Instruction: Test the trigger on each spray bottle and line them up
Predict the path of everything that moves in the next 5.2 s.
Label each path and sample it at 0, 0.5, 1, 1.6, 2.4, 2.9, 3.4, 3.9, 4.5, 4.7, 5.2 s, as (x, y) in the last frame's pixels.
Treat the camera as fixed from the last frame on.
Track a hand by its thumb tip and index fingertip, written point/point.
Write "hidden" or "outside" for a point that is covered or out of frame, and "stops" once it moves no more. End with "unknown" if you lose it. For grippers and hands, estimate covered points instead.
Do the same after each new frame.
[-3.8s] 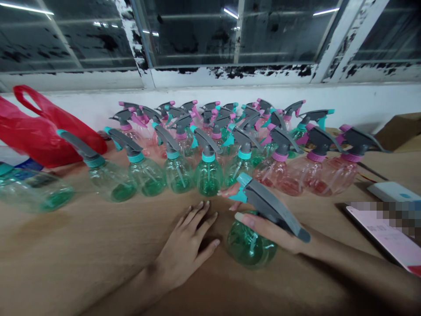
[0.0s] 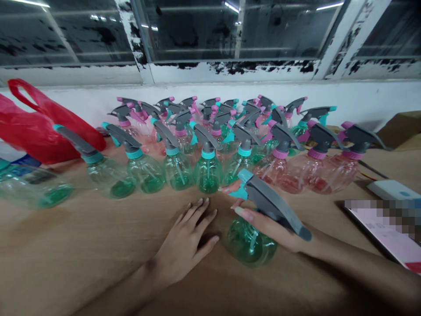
green spray bottle with grey trigger head: (253, 226) (253, 226) (253, 226) (253, 226) (253, 227) (255, 228) (225, 237) (80, 280) (33, 218) (49, 202) (58, 191)
green spray bottle with grey trigger head: (104, 170) (104, 170) (104, 170) (104, 170) (104, 170) (104, 170) (104, 170) (104, 170) (98, 180) (111, 180) (118, 178)

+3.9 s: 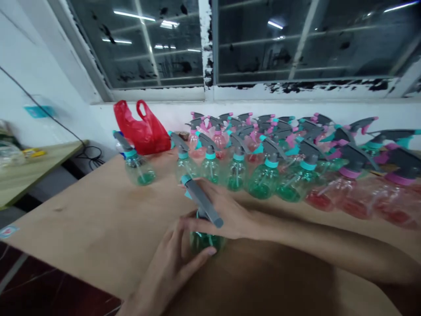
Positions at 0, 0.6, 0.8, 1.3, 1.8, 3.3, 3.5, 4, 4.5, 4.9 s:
green spray bottle with grey trigger head: (205, 225) (151, 184) (157, 177) (159, 170) (160, 162) stops
green spray bottle with grey trigger head: (186, 165) (183, 167) (186, 169) (188, 168) (186, 176) (292, 230) (296, 229) (309, 229) (313, 222) (312, 220)
left hand: (208, 245)/(200, 213) (153, 190)/(142, 180) (157, 182)/(148, 174) (159, 174)/(152, 166) (159, 174)/(152, 167) (330, 270)/(297, 211) (332, 265)/(300, 205) (301, 277)/(288, 213) (286, 259)/(284, 210) (284, 251)/(283, 214)
right hand: (183, 227)/(182, 192) (171, 145)/(178, 139) (166, 143)/(181, 129) (174, 147)/(176, 135) (169, 152)/(172, 141) (315, 224)/(298, 190) (311, 214)/(296, 194) (315, 207)/(307, 196) (317, 195)/(313, 192) (314, 195)/(307, 184)

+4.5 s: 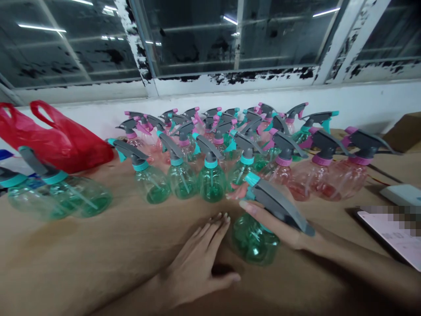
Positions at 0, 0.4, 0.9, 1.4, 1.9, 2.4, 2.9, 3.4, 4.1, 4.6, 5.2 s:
left hand: (235, 278)/(230, 219) (233, 269)/(231, 223) stops
right hand: (243, 208)/(240, 204) (240, 208)/(235, 194) (241, 209)/(234, 192) (243, 208)/(230, 186) (244, 209)/(232, 189) (241, 206)/(243, 210) (239, 207)/(235, 189) (237, 207)/(232, 190) (238, 211)/(233, 193) (241, 215)/(232, 193) (239, 215)/(238, 206)

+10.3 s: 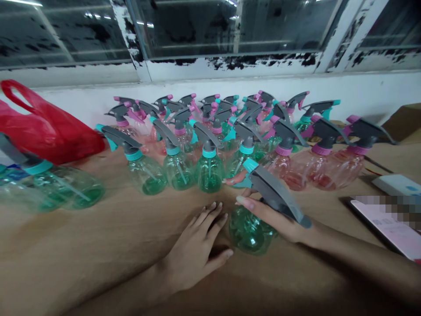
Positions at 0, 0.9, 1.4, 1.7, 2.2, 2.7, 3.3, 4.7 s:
green spray bottle with grey trigger head: (253, 219) (254, 220) (253, 223) (241, 232) (158, 278) (81, 300) (89, 207) (102, 178)
green spray bottle with grey trigger head: (143, 169) (143, 169) (143, 169) (143, 169) (143, 169) (143, 169) (143, 177) (158, 216)
left hand: (230, 253)/(228, 216) (228, 251)/(227, 213) (230, 260)/(230, 214) (231, 267)/(225, 219) (181, 290)/(154, 244) (112, 315)/(88, 269) (96, 217)/(67, 195) (108, 234)/(102, 203)
right hand: (237, 201)/(233, 188) (239, 206)/(234, 192) (240, 207)/(231, 187) (227, 213)/(217, 193) (96, 282)/(100, 237) outside/(38, 247) (89, 155)/(102, 137) (96, 193)/(111, 179)

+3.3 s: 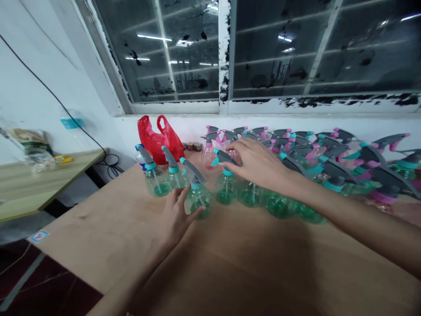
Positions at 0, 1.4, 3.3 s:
green spray bottle with grey trigger head: (198, 196) (202, 177) (202, 177)
green spray bottle with grey trigger head: (227, 183) (239, 218) (335, 244)
left hand: (201, 204)/(192, 184) (226, 218)/(219, 196) (324, 280)/(312, 238)
right hand: (224, 163)/(227, 152) (236, 189)/(235, 182) (346, 217)/(328, 196)

